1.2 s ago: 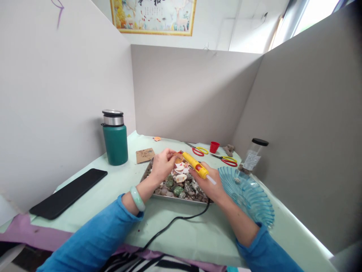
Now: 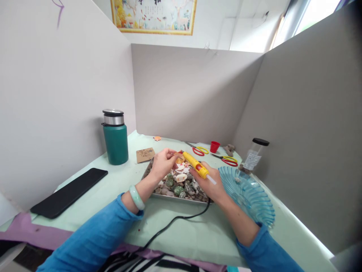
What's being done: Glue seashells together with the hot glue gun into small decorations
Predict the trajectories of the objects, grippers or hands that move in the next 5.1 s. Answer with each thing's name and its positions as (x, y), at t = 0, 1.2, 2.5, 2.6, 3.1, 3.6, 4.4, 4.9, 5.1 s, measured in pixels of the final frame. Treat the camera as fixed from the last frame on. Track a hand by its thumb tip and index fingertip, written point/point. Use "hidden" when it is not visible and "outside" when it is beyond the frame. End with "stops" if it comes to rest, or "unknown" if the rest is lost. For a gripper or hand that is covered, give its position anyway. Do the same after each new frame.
yellow hot glue gun: (196, 164) (195, 164) (195, 164) (195, 164) (193, 166) (186, 176) stops
left hand: (180, 155)/(177, 155) (177, 153)/(173, 152) (175, 152)/(173, 151) (175, 152)/(173, 151) (174, 151)/(172, 150) (179, 153)/(178, 152) (186, 158)/(184, 153) (185, 159)/(183, 157) (185, 160)/(183, 158)
right hand: (191, 169)/(202, 175) (192, 169)/(202, 175) (192, 169)/(201, 175) (192, 169)/(201, 175) (189, 172)/(196, 174) (185, 181)/(190, 169) (189, 161)/(186, 156) (195, 159)/(193, 158) (193, 159)/(195, 161)

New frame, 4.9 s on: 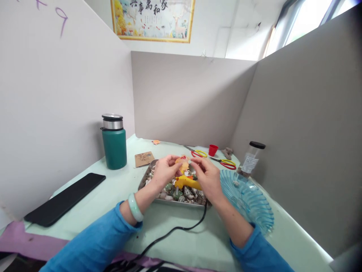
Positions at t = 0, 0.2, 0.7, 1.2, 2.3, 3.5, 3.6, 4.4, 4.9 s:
orange and red seashell decoration: (183, 163) (183, 164) (184, 165) (185, 166) (186, 164) (188, 169) stops
left hand: (184, 163)/(182, 161) (184, 164)/(182, 162) (184, 164)/(183, 162) (184, 164)/(183, 163) (187, 167)/(184, 157) (188, 168)/(187, 167) stops
right hand: (194, 163)/(192, 162) (192, 163)/(193, 165) (192, 164)/(193, 166) (192, 165)/(194, 166) (192, 167)/(193, 171) stops

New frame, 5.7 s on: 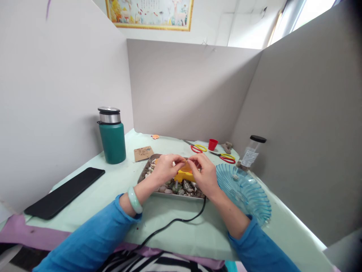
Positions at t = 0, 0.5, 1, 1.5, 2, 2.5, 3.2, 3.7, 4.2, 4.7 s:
left hand: (185, 163)/(187, 162) (185, 159)/(184, 157) (187, 160)/(184, 158) (187, 161)/(185, 157) (186, 160)/(187, 158) (188, 162)/(188, 160) (187, 164)/(188, 161) (190, 167)/(191, 165) (191, 168)/(193, 165) (184, 157)/(185, 155)

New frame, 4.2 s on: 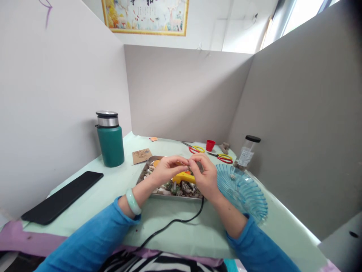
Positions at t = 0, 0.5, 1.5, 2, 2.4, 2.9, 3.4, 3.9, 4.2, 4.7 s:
orange and red seashell decoration: (186, 166) (181, 161) (180, 163) (180, 163) (178, 164) (178, 165) (178, 162) (178, 161) (179, 161) (183, 163)
left hand: (188, 168)/(190, 166) (181, 158)/(183, 156) (183, 160)/(183, 158) (183, 161)/(183, 158) (181, 158)/(181, 159) (182, 158)/(182, 159) (182, 159)/(182, 156) (182, 159)/(182, 157) (182, 158)/(182, 154) (178, 154)/(177, 157)

